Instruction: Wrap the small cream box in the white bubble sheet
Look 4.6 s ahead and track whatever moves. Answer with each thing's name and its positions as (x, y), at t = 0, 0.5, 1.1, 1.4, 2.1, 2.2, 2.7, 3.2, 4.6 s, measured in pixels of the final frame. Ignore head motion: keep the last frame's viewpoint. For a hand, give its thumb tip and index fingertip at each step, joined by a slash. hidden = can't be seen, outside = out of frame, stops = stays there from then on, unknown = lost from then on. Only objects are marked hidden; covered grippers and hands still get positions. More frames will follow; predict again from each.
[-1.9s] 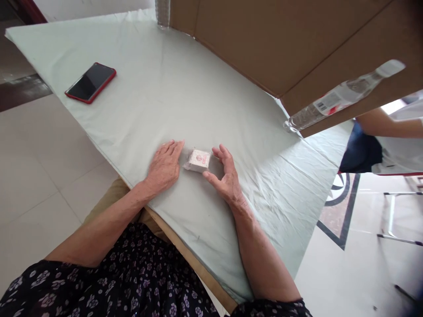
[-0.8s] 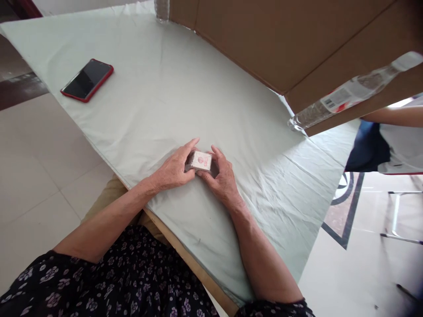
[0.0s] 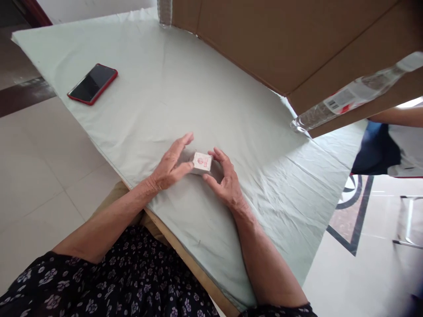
white bubble sheet: (200, 163) (200, 163) (200, 163) (200, 163) (198, 162) (197, 162) (197, 163) (208, 161) (212, 154)
left hand: (189, 161)/(193, 133) (170, 153)/(168, 137) (154, 164)/(152, 145) (157, 167)/(155, 148) (191, 170)/(201, 139) (191, 170)/(201, 138) (188, 169)/(201, 139) (191, 178)/(206, 143) (196, 174)/(204, 160)
right hand: (203, 174)/(213, 148) (230, 168)/(239, 155) (323, 205)/(324, 201) (325, 196)/(324, 183) (200, 164)/(200, 159) (199, 163)/(198, 162) (205, 152)/(201, 156) (229, 139)/(224, 142) (242, 136)/(250, 134)

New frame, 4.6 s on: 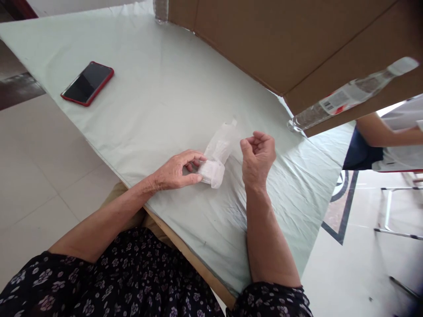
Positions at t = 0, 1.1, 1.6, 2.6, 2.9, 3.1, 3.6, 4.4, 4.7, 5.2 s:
small cream box with red print: (209, 172) (203, 164) (204, 165) (204, 165) (204, 162) (243, 162) (262, 179) (265, 177) (261, 175) (202, 166)
white bubble sheet: (217, 157) (213, 152) (215, 143) (200, 164) (202, 171) stops
left hand: (200, 177)/(208, 163) (199, 161)/(197, 150) (192, 175)/(198, 132) (193, 166)/(195, 163) (193, 176)/(200, 152) (194, 180)/(201, 152) (194, 183)/(202, 155) (190, 183)/(196, 159) (190, 184)/(197, 155) (190, 185)/(197, 151)
right hand: (245, 138)/(252, 136) (224, 147)/(221, 155) (186, 175)/(175, 162) (208, 194)/(204, 193) (205, 170)/(204, 152) (237, 168)/(244, 152) (215, 183)/(218, 162) (246, 175)/(255, 156) (256, 179)/(264, 169) (200, 176)/(203, 156)

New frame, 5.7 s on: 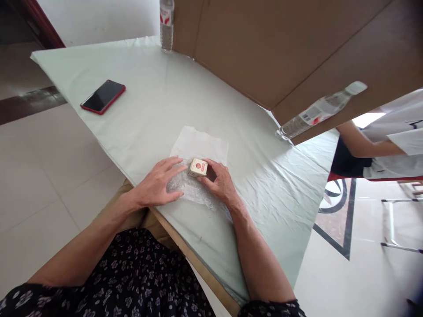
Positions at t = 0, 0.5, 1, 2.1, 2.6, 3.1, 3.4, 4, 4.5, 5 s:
white bubble sheet: (199, 162) (199, 162) (202, 153) (203, 156) (202, 157) (202, 154) (200, 155) (199, 155) (201, 155) (203, 155)
left hand: (181, 188)/(190, 167) (181, 184)/(184, 188) (189, 166)/(189, 168) (199, 164)/(193, 168) (198, 164)/(194, 167) (195, 166)/(192, 164) (178, 161)/(180, 154) (175, 164)/(167, 154) (180, 165)/(178, 164) (182, 163)/(175, 165)
right hand: (198, 176)/(200, 160) (198, 175)/(200, 160) (206, 173)/(209, 166) (208, 168)/(211, 173) (216, 166)/(216, 169) (200, 177)/(194, 174) (195, 178)/(191, 169) (199, 180)/(193, 173) (194, 176)/(190, 171) (197, 176)/(190, 169)

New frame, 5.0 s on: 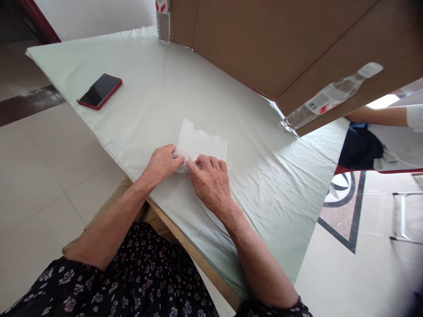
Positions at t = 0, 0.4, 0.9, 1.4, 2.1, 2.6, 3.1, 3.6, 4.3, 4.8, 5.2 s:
small cream box with red print: (191, 163) (191, 163) (191, 163) (199, 166) (201, 167) hidden hidden hidden hidden hidden (191, 165)
white bubble sheet: (200, 148) (204, 148) (206, 149) (209, 155) (210, 154) (203, 148) (199, 147) (200, 146) (201, 148) (201, 150) (200, 161)
left hand: (180, 158)/(173, 160) (189, 157)/(185, 156) (190, 156)/(195, 164) (194, 165)/(198, 165) (196, 167)/(199, 167) (197, 168)/(200, 168) (199, 168)/(201, 156) (197, 169)/(207, 157) (199, 168)/(205, 166) (197, 169)/(206, 164) (195, 166)/(192, 153)
right hand: (195, 171)/(188, 164) (195, 171)/(189, 164) (203, 173)/(195, 172) (229, 163)/(229, 158) (212, 166)/(227, 147) (202, 160)/(216, 146) (210, 171)/(202, 145) (211, 156)/(213, 139) (205, 140)/(209, 137) (199, 136)/(201, 142) (200, 161)/(195, 162)

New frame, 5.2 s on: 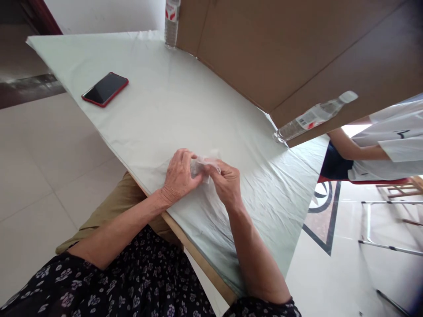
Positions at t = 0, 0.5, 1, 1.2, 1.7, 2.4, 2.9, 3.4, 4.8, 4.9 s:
small cream box with red print: (198, 168) (197, 179) (199, 171) (197, 170) (197, 166) (196, 167) (197, 167) (197, 167) (198, 162) (201, 160)
white bubble sheet: (204, 165) (198, 179) (201, 165) (199, 162) stops
left hand: (199, 169)/(197, 157) (187, 179)/(201, 163) (199, 167)/(194, 168) (196, 158)/(188, 164) (195, 166)/(196, 144) (197, 167)/(196, 143) (197, 165)/(196, 144) (198, 164)/(199, 146) (195, 161)/(198, 142) (195, 159)/(197, 138)
right hand: (205, 165)/(200, 165) (203, 184)/(195, 171) (202, 168)/(202, 152) (198, 167)/(203, 144) (205, 161)/(207, 151) (207, 159)/(206, 145) (200, 164)/(206, 147) (203, 143)/(205, 136) (195, 170)/(206, 147) (197, 169)/(209, 147)

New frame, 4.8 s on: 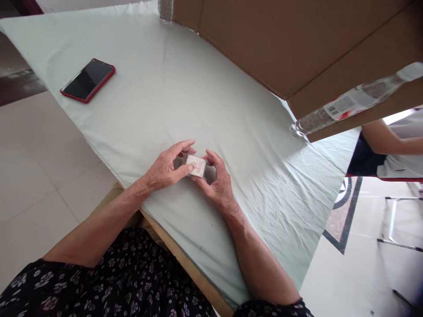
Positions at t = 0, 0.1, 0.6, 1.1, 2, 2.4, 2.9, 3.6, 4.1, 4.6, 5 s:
small cream box with red print: (196, 166) (199, 165) (196, 163) (196, 163) (196, 163) (196, 163) (199, 167) (200, 173) (203, 171) (204, 169) (204, 164)
white bubble sheet: (196, 166) (199, 165) (196, 163) (196, 163) (196, 163) (196, 163) (198, 166) (205, 167) (212, 150) (209, 152) (214, 150)
left hand: (192, 167)/(196, 142) (191, 165)/(194, 138) (187, 169)/(191, 137) (186, 170)/(196, 141) (183, 171)/(193, 140) (185, 170)/(194, 142) (187, 172)/(203, 148) (197, 177)/(202, 148) (199, 180)/(205, 159) (195, 172)/(201, 153) (195, 164)/(192, 142)
right hand: (193, 176)/(205, 149) (195, 174)/(208, 148) (191, 177)/(208, 146) (194, 173)/(205, 148) (195, 173)/(205, 150) (197, 174)/(203, 155) (203, 168)/(200, 163) (221, 147)/(217, 150) (237, 95)/(230, 102) (218, 158)/(218, 165) (228, 159)/(230, 159)

